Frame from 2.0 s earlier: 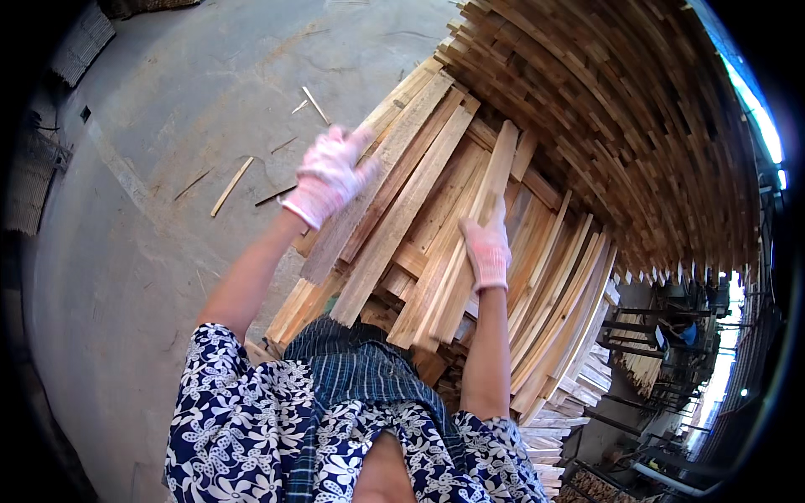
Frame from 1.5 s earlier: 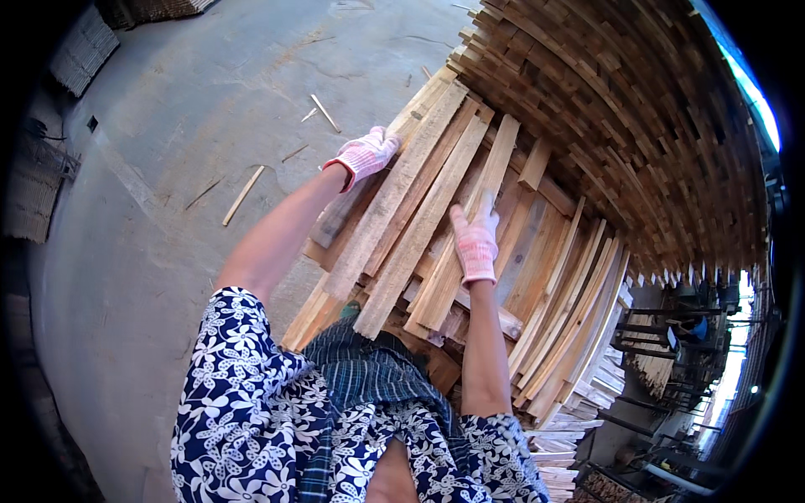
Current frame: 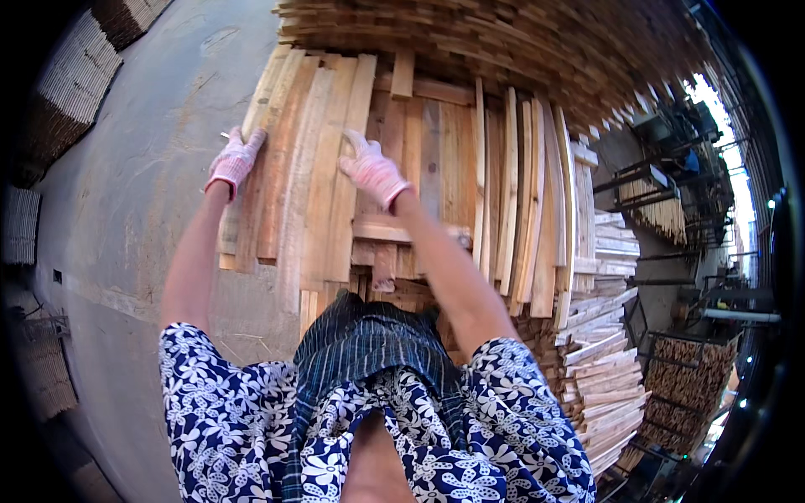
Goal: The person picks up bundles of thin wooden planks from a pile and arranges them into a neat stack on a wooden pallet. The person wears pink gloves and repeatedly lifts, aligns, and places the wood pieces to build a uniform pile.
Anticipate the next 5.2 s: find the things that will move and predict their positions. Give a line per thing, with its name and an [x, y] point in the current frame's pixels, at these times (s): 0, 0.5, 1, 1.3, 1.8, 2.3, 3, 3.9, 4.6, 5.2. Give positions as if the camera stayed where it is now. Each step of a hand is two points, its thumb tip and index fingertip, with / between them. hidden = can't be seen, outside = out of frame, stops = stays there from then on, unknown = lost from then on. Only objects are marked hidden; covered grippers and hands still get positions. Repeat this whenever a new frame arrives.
pale wooden slat bundle: hidden [475, 185] [479, 159] [442, 150] [445, 157] [525, 202] [279, 185] [295, 186] [303, 197] [303, 197]
tan wooden slat: hidden [486, 216] [495, 207] [439, 207] [476, 198] [476, 198] [442, 207] [351, 175] [359, 181] [359, 181]
yellowish wooden slats: [562, 207] [568, 211] [559, 217] [564, 226] [571, 226] [548, 219] [457, 199] [375, 164] [381, 167] [392, 178]
left hand: [261, 134]/[235, 128] [484, 201]/[459, 179] [484, 195]/[449, 166] [432, 164]/[404, 137] [426, 175]/[407, 145] [555, 235]/[524, 187] [300, 198]/[273, 150] [251, 156]/[242, 157] [264, 159]/[240, 157] [505, 207]/[489, 185]
right hand: [345, 159]/[351, 138] [547, 185]/[553, 173] [551, 204]/[568, 196] [555, 204]/[570, 185] [556, 208]/[568, 190] [555, 175]/[556, 163] [447, 175]/[469, 145] [373, 147]/[377, 124] [377, 155]/[375, 138] [567, 208]/[577, 209]

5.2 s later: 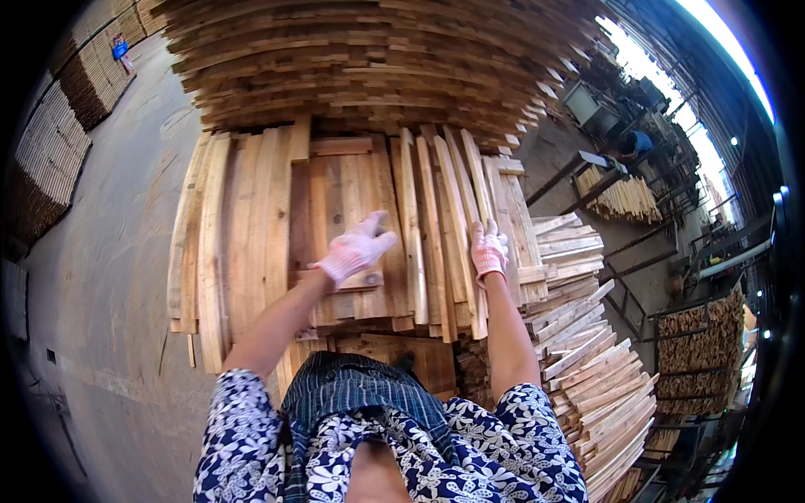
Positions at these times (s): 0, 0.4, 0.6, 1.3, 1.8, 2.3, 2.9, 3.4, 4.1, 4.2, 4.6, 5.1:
pale knotty wooden plank: [413, 226] [394, 222] [379, 233] [331, 209] [319, 217] [316, 225] [327, 227] stops
light wooden slat: [475, 226] [486, 225] [505, 222] [496, 226] [343, 211] [341, 215] [348, 222] stops
thin wooden strip: hidden hidden hidden hidden hidden [475, 204] [494, 233] [663, 242] hidden hidden hidden hidden
reddish wooden plank: hidden hidden hidden hidden hidden [410, 221] [426, 240] [422, 236] [334, 239] [305, 245] [251, 262] [285, 243]
golden brown wooden slats: hidden hidden hidden hidden hidden hidden [467, 201] [467, 201] [481, 210] [484, 208] [421, 223] [365, 224]
left hand: [390, 236]/[377, 214] [401, 226]/[377, 213] [383, 223]/[374, 217] [338, 212]/[321, 187] [323, 204]/[310, 195] [313, 206]/[299, 197] [439, 229]/[418, 209] [437, 226]/[410, 214] [361, 224]/[320, 208] [329, 221]/[290, 207] [261, 234]/[238, 227] [292, 221]/[268, 211]
right hand: [477, 224]/[492, 223] [483, 245]/[495, 225] [495, 244]/[509, 222] [493, 237]/[502, 208] [331, 212]/[346, 190] [334, 222]/[336, 202] [488, 224]/[492, 211] [633, 218]/[637, 210] [471, 211]/[489, 188] [478, 210]/[489, 188] [416, 219]/[424, 186] [354, 206]/[359, 187]

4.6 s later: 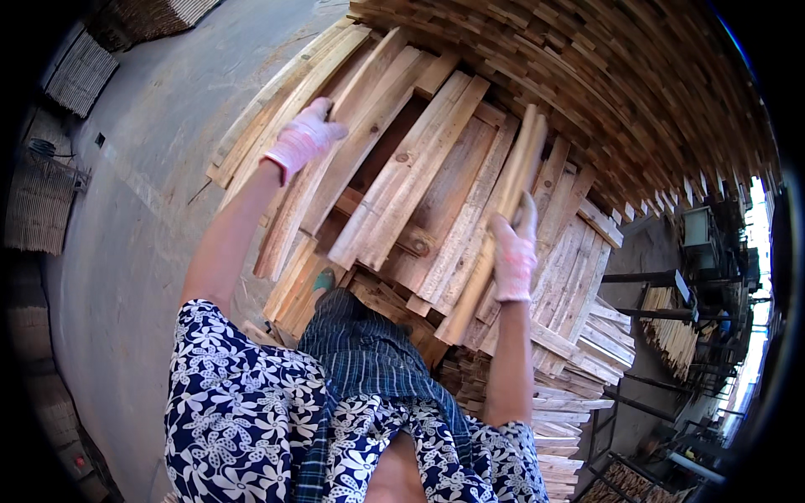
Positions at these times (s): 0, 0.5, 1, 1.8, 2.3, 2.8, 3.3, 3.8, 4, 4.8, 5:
pale wooden slat bundle: [287, 107] [287, 107] [287, 107] [287, 107] [287, 107] [287, 107] [298, 133] [234, 190] [236, 235] [301, 217] [298, 234]
reddish wooden plank: [321, 153] [363, 157] hidden hidden hidden hidden hidden hidden hidden hidden hidden
golden brown wooden slats: [499, 224] [448, 190] [450, 183] [450, 183] [450, 183] hidden hidden hidden hidden hidden hidden
honey-colored wooden plank: [528, 239] [528, 239] [478, 219] [471, 201] [462, 205] stops
knotty tan wooden slat pair: hidden hidden hidden [546, 233] [523, 243] [559, 268] [555, 275] [452, 66] [436, 66] stops
left hand: [345, 132]/[330, 116] [380, 137]/[366, 119] [411, 175]/[405, 151] [434, 190]/[412, 147] [424, 193]/[426, 153] [336, 138]/[330, 110] [312, 127]/[308, 101] [249, 205]/[266, 204] [241, 240]/[260, 236] [313, 221]/[319, 217] [305, 240]/[312, 238]
right hand: [497, 216]/[524, 193] [448, 167]/[465, 155] [500, 167]/[512, 165] [491, 154]/[508, 156] [526, 211]/[550, 207] [537, 269]/[567, 256] [535, 287]/[571, 267] [473, 100]/[462, 63] [472, 97]/[462, 68] [465, 91]/[452, 65] [471, 118]/[469, 88]

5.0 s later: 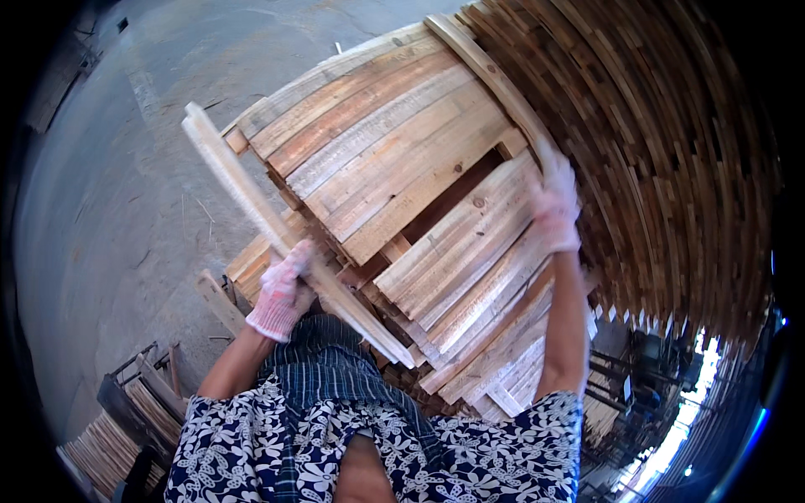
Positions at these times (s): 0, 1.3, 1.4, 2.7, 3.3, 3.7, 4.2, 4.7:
pale wooden slat bundle: [289, 241] [318, 244] [325, 215] [383, 196] stops
bundle of brown wooden slats: hidden hidden hidden [519, 331] [498, 290] [510, 272] [511, 268] [557, 313]
long tan wooden plank: hidden hidden hidden [541, 308] [539, 344] [512, 307] [517, 301] [574, 355]
left hand: [294, 248]/[302, 245] [330, 260]/[339, 249] [364, 262]/[366, 236] [520, 361]/[534, 335] [507, 291]/[515, 273] [503, 278]/[506, 264] [515, 286]/[512, 269] [547, 334]/[544, 294]
right hand: [527, 173]/[539, 140] [426, 326]/[437, 275] [403, 353]/[409, 292] [516, 305]/[539, 307] [526, 327]/[555, 311] [508, 289]/[525, 283] [538, 289]/[516, 263] [584, 337]/[570, 310]

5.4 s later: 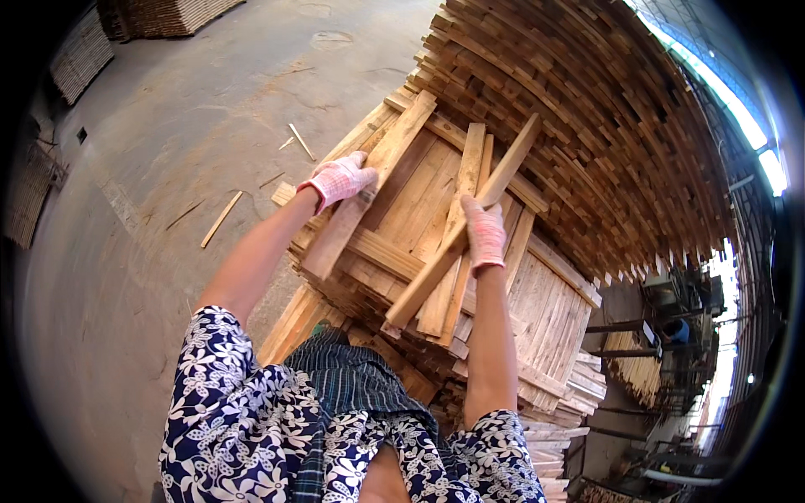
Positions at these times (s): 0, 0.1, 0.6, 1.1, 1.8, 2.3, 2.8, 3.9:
bundle of brown wooden slats: [371, 182] [380, 187] [368, 164] [359, 166] [335, 170] [372, 184] stops
long tan wooden plank: [468, 220] [490, 232] [472, 248] [381, 199] stops
left hand: [372, 173]/[362, 149] [387, 180]/[373, 144] [363, 178]/[371, 142] [371, 149]/[364, 134] [351, 135]/[349, 121] [374, 119]/[371, 95] [492, 250]/[492, 221] [553, 330]/[560, 312]
right hand: [465, 198]/[485, 206] [484, 213]/[488, 219] [460, 238]/[500, 222] [381, 163]/[412, 167] [481, 220]/[505, 208] [488, 300]/[479, 300] [489, 274]/[489, 273] [532, 442]/[534, 442]

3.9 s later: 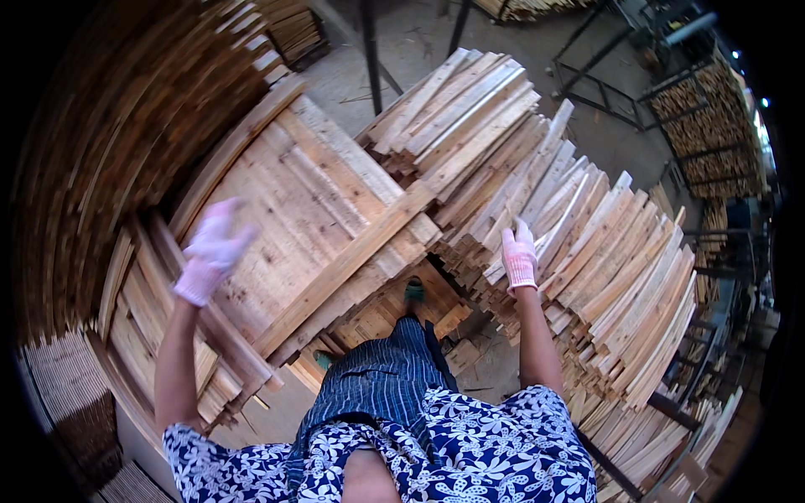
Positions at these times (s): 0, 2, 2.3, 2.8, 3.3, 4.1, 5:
bundle of pale wooden planks: hidden [366, 142] [180, 328] [164, 344] [161, 361] [163, 361] [153, 381]
bundle of yellow wooden planks: hidden [419, 163] [206, 316] [178, 321] [180, 284] [186, 301] [160, 367]
left hand: [252, 228]/[240, 200] [416, 221]/[363, 190] [186, 337]/[178, 310] [164, 347]/[156, 342] [156, 352]/[140, 344] [131, 368]/[132, 363] [137, 390]/[128, 382]
right hand: [508, 227]/[515, 217] [422, 190]/[407, 165] [190, 317]/[183, 293] [169, 329]/[152, 290] [170, 296]/[153, 255] [161, 305]/[162, 264] [156, 361]/[149, 333]

